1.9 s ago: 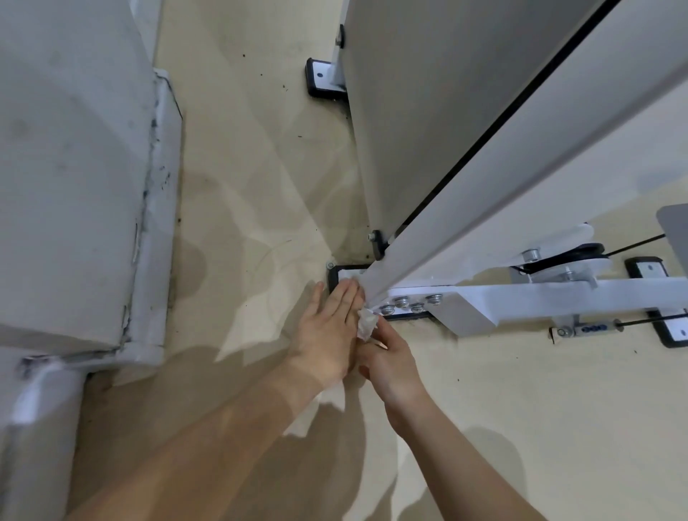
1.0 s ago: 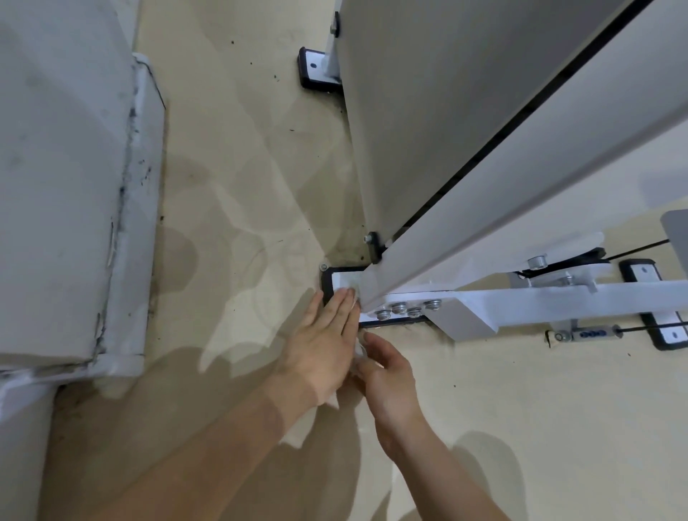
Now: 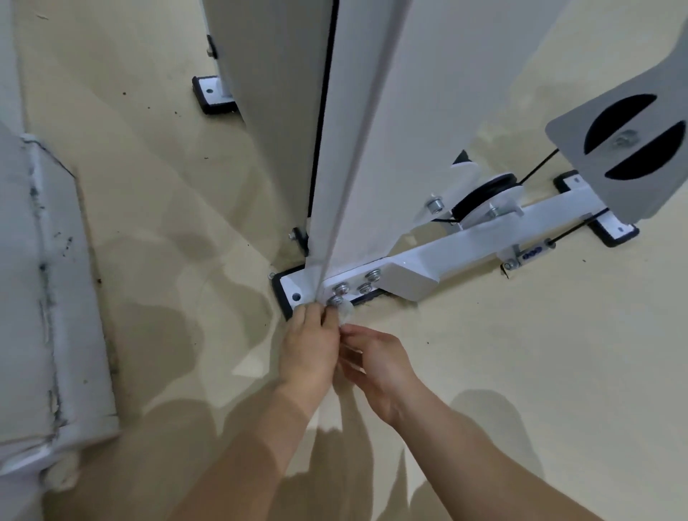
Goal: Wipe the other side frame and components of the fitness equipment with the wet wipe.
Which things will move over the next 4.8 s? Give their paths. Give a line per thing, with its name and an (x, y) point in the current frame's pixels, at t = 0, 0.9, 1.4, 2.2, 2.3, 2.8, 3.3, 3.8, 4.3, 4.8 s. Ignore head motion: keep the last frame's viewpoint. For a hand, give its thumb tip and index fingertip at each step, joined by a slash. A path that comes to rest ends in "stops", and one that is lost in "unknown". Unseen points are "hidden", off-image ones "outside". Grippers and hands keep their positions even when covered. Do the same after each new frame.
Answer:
white wet wipe: (344, 310) (313, 283) (314, 242) (323, 206) (332, 193) (318, 172) (382, 62) (402, 91) (362, 130) hidden
left hand: (326, 353)/(330, 324) (314, 301)/(317, 251) (322, 271)/(324, 218) (310, 193)/(284, 187) (311, 175)/(311, 200) (357, 215)/(310, 189) (414, 80)/(337, 96) (324, 29)/(330, 30) (357, 144)/(370, 137) unknown
right hand: (345, 350)/(329, 338) (326, 297)/(317, 301) (324, 253)/(337, 253) (324, 211)/(364, 205) (342, 203)/(368, 194) (387, 193)/(404, 182) (385, 150)/(385, 152) (441, 100)/(458, 61) (375, 150)/(367, 134) unknown

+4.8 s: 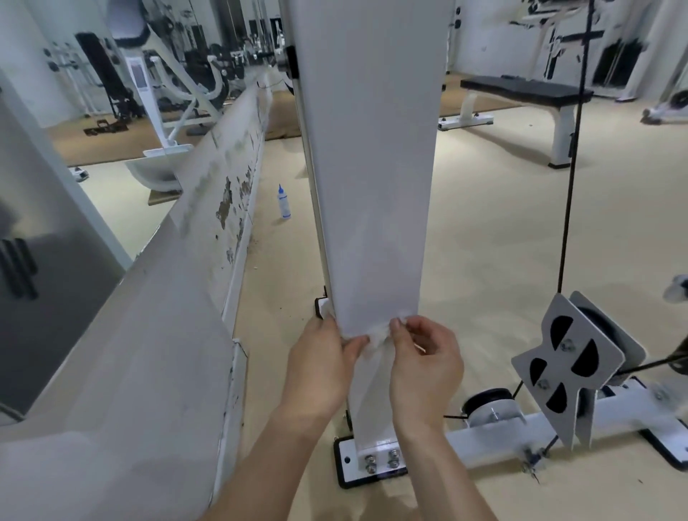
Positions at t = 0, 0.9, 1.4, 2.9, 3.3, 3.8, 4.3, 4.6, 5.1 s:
white wet wipe: (372, 332) (355, 136) (340, 109) hidden hidden hidden hidden hidden hidden
left hand: (360, 326)/(346, 313) (329, 137)/(314, 103) (316, 154)/(329, 126) unknown
right hand: (395, 319)/(402, 317) (338, 180)/(378, 106) (339, 196)/(335, 127) unknown

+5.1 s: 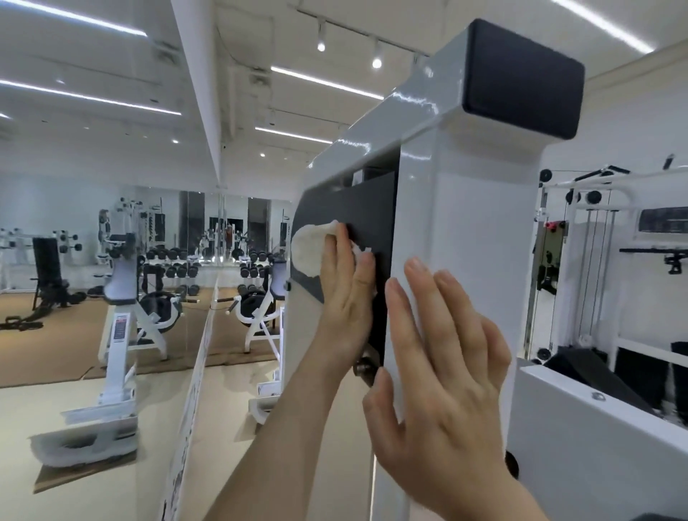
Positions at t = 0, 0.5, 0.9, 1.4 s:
white wet wipe: (317, 248) (334, 189) (346, 221) (321, 259)
left hand: (373, 250)/(342, 220) (382, 212)/(375, 167) (349, 204)/(345, 181) (334, 238)/(320, 228)
right hand: (388, 357)/(396, 272) (414, 265)/(428, 171) (411, 254)/(419, 162) (393, 296)/(387, 209)

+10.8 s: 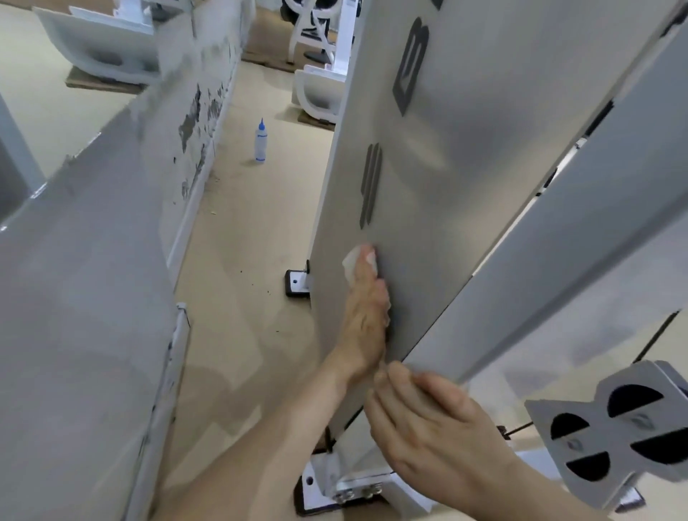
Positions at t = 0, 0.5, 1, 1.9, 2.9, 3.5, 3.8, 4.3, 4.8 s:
white wet wipe: (357, 264) (341, 320) (331, 356) (341, 375) (322, 460) (354, 476) (321, 466) (320, 492) (316, 502)

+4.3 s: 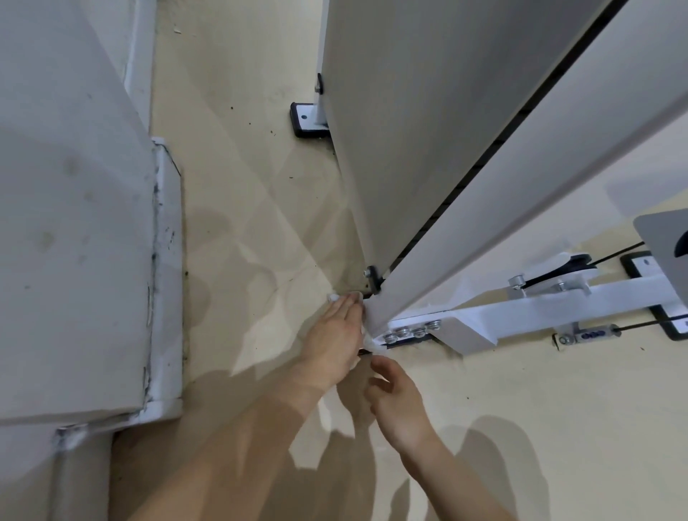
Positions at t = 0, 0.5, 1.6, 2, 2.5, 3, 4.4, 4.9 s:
white wet wipe: (365, 335) (364, 343) (361, 344) (349, 323) (362, 324) hidden hidden (620, 232)
left hand: (356, 322)/(358, 288) (353, 356)/(360, 350) (348, 357)/(356, 353) (331, 338)/(336, 332) (348, 315)/(359, 307) (378, 234)/(377, 220) unknown
right hand: (369, 385)/(362, 363) (374, 382)/(360, 367) (348, 374)/(350, 337) (351, 381)/(350, 328) (382, 360)/(372, 331) (391, 332)/(374, 315) unknown

